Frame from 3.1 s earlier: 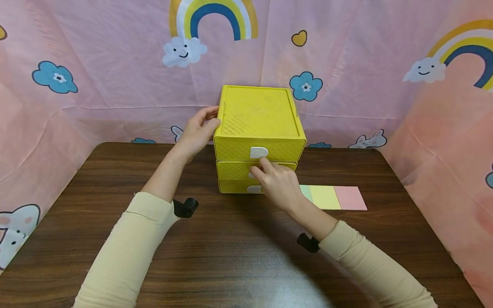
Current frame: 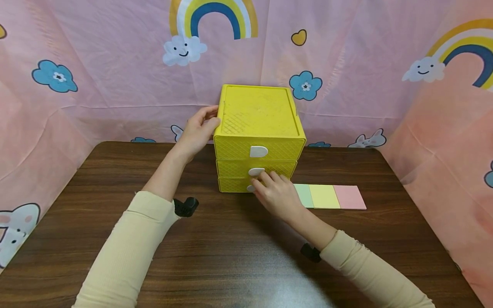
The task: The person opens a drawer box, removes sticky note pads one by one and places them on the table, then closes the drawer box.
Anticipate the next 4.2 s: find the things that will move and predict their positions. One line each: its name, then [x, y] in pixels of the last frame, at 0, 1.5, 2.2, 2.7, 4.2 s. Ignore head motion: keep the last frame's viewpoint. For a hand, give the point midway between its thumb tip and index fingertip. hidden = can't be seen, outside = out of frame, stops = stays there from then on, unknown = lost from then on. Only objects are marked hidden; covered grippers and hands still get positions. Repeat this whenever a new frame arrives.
right hand: [246, 185] [249, 186] [249, 185] [249, 188] [253, 203]

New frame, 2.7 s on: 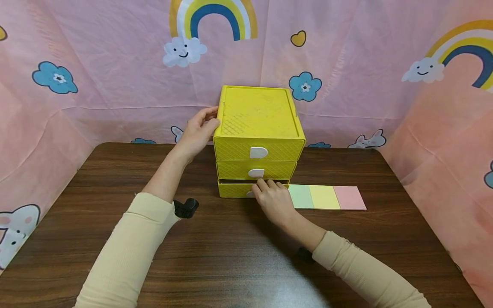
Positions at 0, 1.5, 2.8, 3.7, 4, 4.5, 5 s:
yellow drawer with white handle: [251, 189] [253, 196] [254, 205] [255, 213] [254, 214] [254, 216] [254, 219]
right hand: [249, 189] [253, 203] [254, 224] [254, 238] [255, 241] [252, 247] [254, 250]

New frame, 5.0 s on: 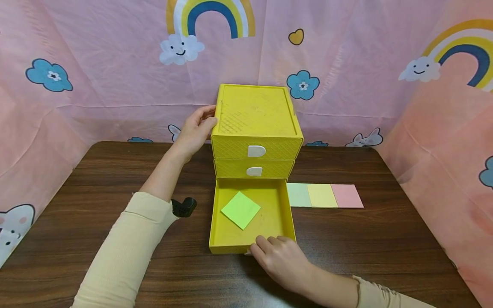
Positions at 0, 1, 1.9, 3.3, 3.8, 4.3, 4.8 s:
right hand: [253, 249] [248, 256] [247, 257] [237, 226] [234, 215] [234, 206] [234, 206]

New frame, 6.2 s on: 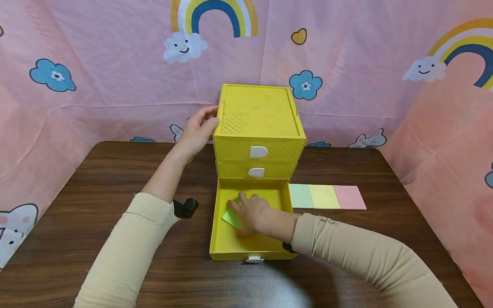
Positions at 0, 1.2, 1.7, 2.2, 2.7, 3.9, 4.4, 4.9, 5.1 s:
bright green sticky note pad: [239, 215] [234, 211] [233, 208] [238, 209] [248, 213] [282, 207] [297, 204] [304, 204] [308, 204]
right hand: [225, 218] [223, 213] [221, 211] [225, 214] [236, 218] [269, 212] [282, 209] [290, 207] [294, 206]

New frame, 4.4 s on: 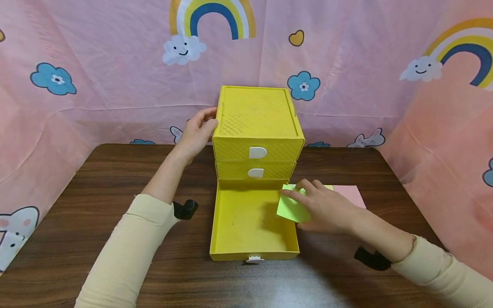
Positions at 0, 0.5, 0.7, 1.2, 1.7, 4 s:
bright green sticky note pad: [296, 204] [303, 203] [307, 203] [321, 201] [332, 199] [373, 194]
right hand: [282, 208] [290, 207] [294, 206] [308, 204] [319, 201] [363, 193]

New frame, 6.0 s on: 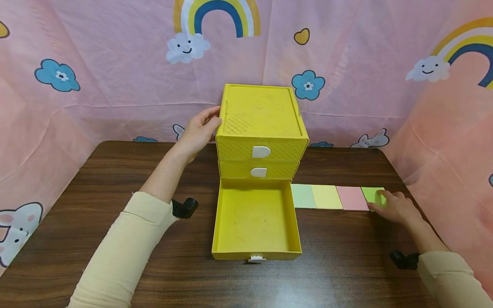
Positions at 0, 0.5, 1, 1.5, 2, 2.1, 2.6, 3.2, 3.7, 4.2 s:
right hand: [366, 197] [366, 196] [357, 190] [340, 186] [320, 189] [318, 190] [305, 195] [288, 213] [274, 230] [267, 244]

